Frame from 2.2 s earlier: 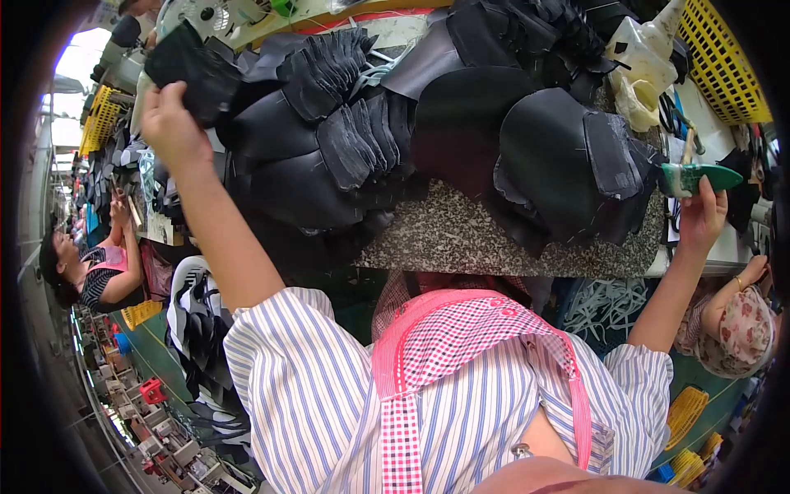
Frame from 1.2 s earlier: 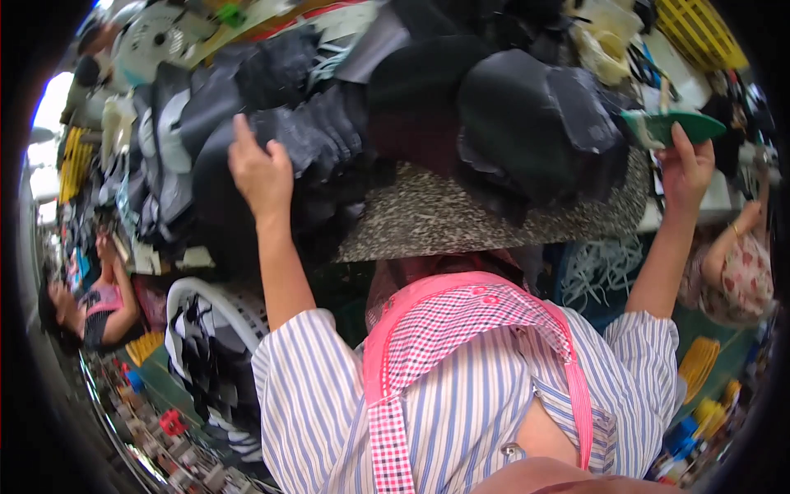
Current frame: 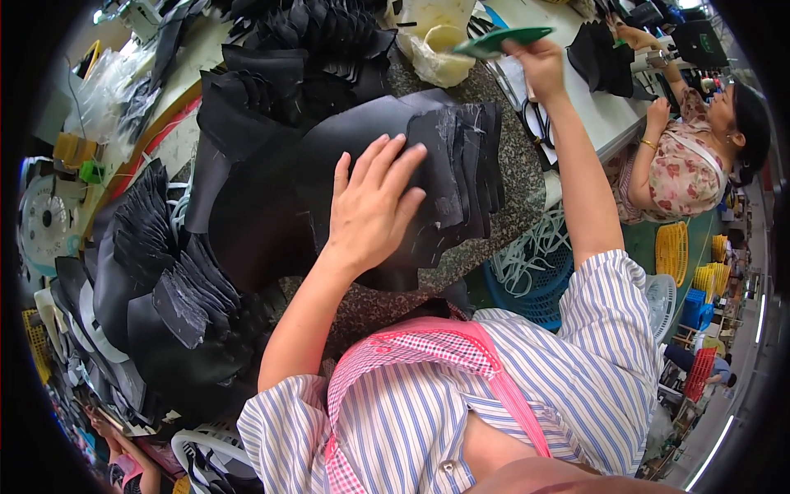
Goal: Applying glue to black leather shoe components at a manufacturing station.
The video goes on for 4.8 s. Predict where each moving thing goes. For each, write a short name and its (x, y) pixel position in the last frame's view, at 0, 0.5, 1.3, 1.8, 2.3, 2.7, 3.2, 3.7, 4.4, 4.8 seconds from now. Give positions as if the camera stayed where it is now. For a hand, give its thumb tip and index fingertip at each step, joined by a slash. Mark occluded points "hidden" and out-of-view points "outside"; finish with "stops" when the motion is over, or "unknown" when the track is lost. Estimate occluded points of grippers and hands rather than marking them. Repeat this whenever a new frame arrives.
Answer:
green glue brush: (501, 42) (492, 107) (533, 192) (514, 55) (464, 41) (512, 35) (564, 102) (521, 177) (545, 166) (524, 65)
black leather shoe piece: (377, 173) (377, 173) (377, 173) (386, 168) (170, 128) (72, 382) (149, 338) stops
left hand: (415, 194)/(419, 150) (433, 183)/(432, 149) (425, 177)/(426, 142) (430, 163)/(416, 96) (119, 185)/(111, 174) unknown
right hand: (503, 40)/(505, 36) (492, 119)/(493, 109) (531, 204)/(531, 194) (511, 53)/(510, 52) (467, 42)/(474, 39) (523, 33)/(521, 30) (582, 105)/(584, 98) (517, 170)/(514, 165) (538, 177)/(535, 166) (528, 66)/(521, 57)

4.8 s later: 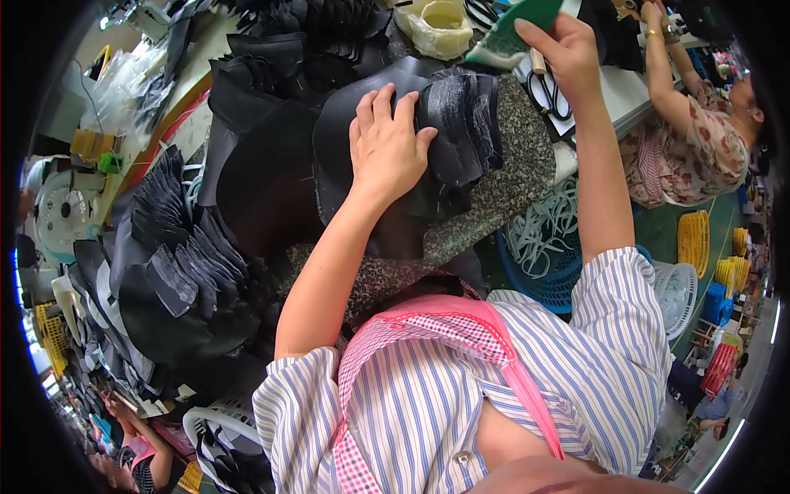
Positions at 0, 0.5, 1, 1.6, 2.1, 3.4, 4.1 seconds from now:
green glue brush: (515, 30) (468, 13) (520, 7) (500, 92) (533, 100) (597, 145) (537, 99)
black leather shoe piece: (393, 136) (337, 121) (116, 343) (156, 324) (156, 324) (156, 324) hidden
black leather shoe piece: hidden (410, 129) (410, 129) (410, 129) (410, 129) (408, 140) (107, 296)
left hand: (431, 136)/(410, 97) (324, 127)/(300, 92) (102, 338)/(85, 319) (407, 122)/(398, 90) (416, 134)/(405, 99) (408, 103)/(398, 81) (100, 259)/(90, 241)
right hand: (518, 30)/(511, 23) (465, 20)/(473, 19) (530, 10)/(528, 8) (502, 93)/(500, 90) (531, 104)/(524, 97) (600, 154)/(591, 139) (557, 96)/(541, 81)

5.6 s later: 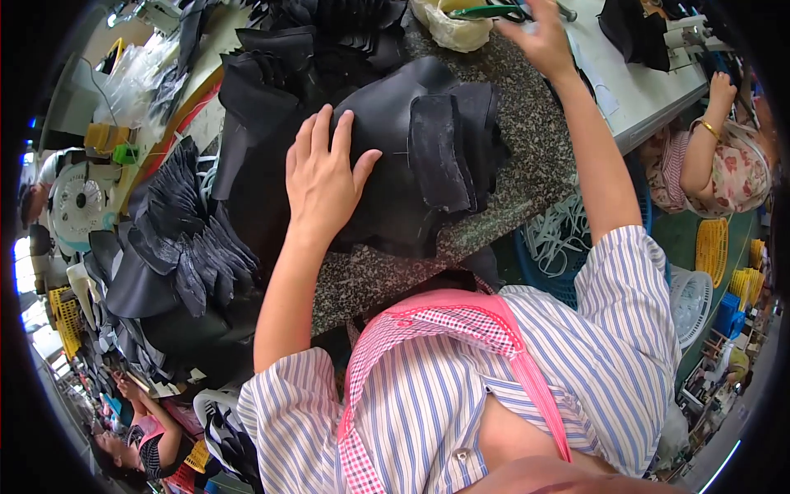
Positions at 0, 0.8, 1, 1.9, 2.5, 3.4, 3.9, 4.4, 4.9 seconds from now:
green glue brush: (489, 12) hidden hidden (506, 13) (454, 67) (496, 117) outside (533, 7) (576, 22)
stack of black leather shoe pieces: (413, 167) (352, 193) (338, 189) (398, 161) stops
black leather shoe piece: hidden hidden hidden (352, 139) (352, 139) (352, 139) (350, 144) (76, 323) (157, 294)
left hand: (378, 150)/(352, 109) (276, 218)/(237, 160) (282, 208)/(252, 180) (343, 144)/(334, 121) (409, 146)/(387, 112) (405, 141)/(375, 99) (402, 135)/(382, 94) (66, 351)/(53, 351) (156, 280)/(133, 280)
right hand: (514, 26)/(511, 5) (406, 242)/(406, 173) (429, 121)/(433, 80) (512, 10)/(510, 10) (458, 48)/(460, 45) (489, 123)/(488, 115) outside (547, 1)/(543, 2) (598, 20)/(590, 13)

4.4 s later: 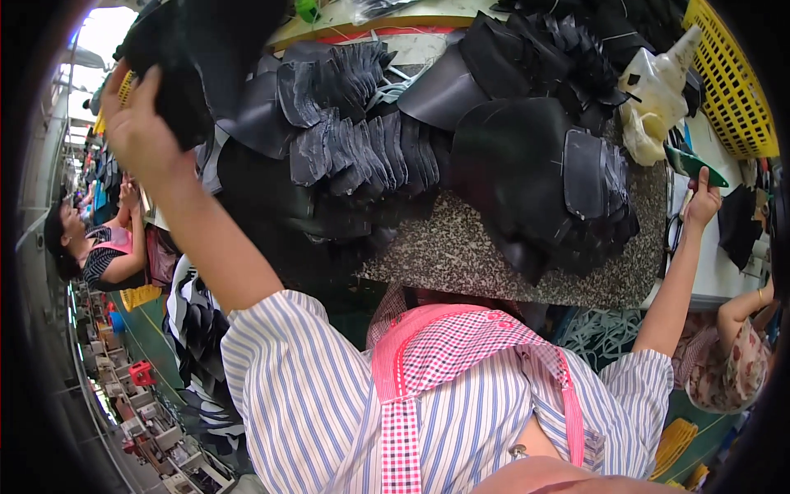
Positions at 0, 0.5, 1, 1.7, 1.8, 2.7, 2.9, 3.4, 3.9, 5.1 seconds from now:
green glue brush: (694, 167) (716, 199) (635, 159) (625, 230) (634, 195) (677, 155) (688, 167) (685, 170) (647, 183) (666, 173)
black leather shoe piece: (191, 62) (280, 124) (315, 130) (315, 130) (315, 130) (315, 130) hidden hidden hidden hidden
black leather shoe piece: (531, 167) (531, 167) (531, 167) (531, 167) (531, 167) (542, 143) (304, 72) (255, 139) (280, 131) hidden
left hand: (156, 68)/(137, 56) (288, 114)/(265, 94) (561, 192)/(571, 164) unknown
right hand: (705, 169)/(701, 168) (729, 208)/(727, 200) (637, 163)/(638, 159) (620, 238)/(621, 230) (633, 201)/(635, 192) (682, 154)/(681, 154) (693, 164)/(694, 179) (699, 175)/(699, 167) (657, 185)/(655, 173) (672, 179)/(677, 164)

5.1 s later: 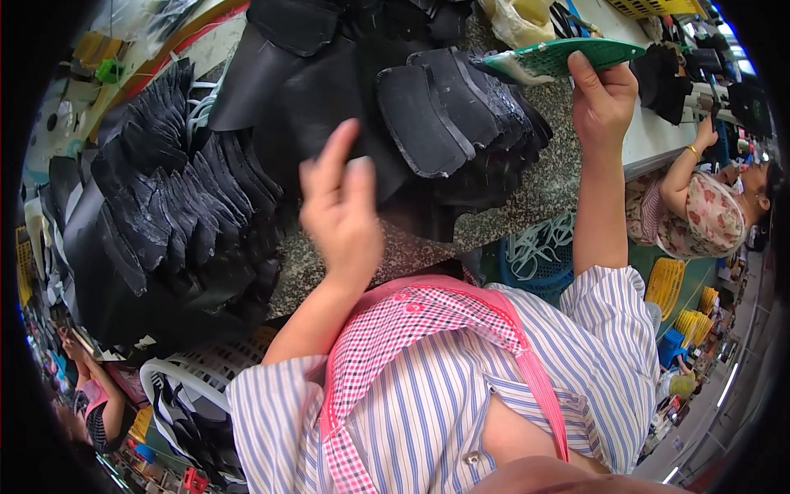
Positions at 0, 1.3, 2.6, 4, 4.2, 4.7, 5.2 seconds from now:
green glue brush: (563, 58) (572, 38) (602, 45) (478, 123) (480, 139) (495, 30) (584, 46)
black leather shoe piece: (370, 123) (346, 127) hidden (98, 253) (98, 253) (98, 253) hidden
black leather shoe piece: hidden hidden (382, 125) (382, 125) (382, 125) (382, 125) (58, 221)
left hand: (362, 162)/(354, 132) (387, 144)/(382, 114) unknown
right hand: (574, 63)/(576, 43) (574, 49)/(569, 32) (618, 45)/(615, 39) (487, 126)/(487, 117) (492, 133)/(490, 119) (474, 39)/(473, 27) (599, 42)/(594, 34)

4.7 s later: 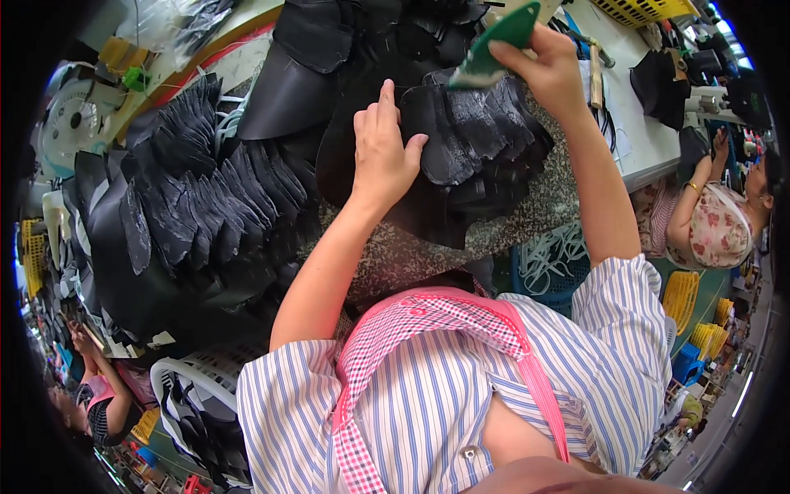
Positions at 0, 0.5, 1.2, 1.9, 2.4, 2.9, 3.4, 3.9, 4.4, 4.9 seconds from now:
green glue brush: (495, 48) (585, 58) (549, 38) (499, 77) (519, 113) (556, 109) (577, 21) (553, 34) (555, 40) (555, 40)
black leather shoe piece: (401, 138) (85, 205) (120, 248) (120, 248) (120, 248) (120, 248) (120, 248) hidden hidden hidden
black leather shoe piece: hidden (436, 137) (436, 137) (436, 137) (436, 137) (436, 137) (454, 137) (335, 95) (109, 251) (118, 272)
right hand: (479, 57)/(479, 46) (600, 54)/(595, 46) (546, 36)/(561, 46) (502, 81)/(502, 69) (528, 117)/(528, 112) (542, 120)/(544, 104) (566, 18)/(575, 24) (567, 46)/(575, 42) (410, 161)/(386, 115) (412, 159)/(387, 124)

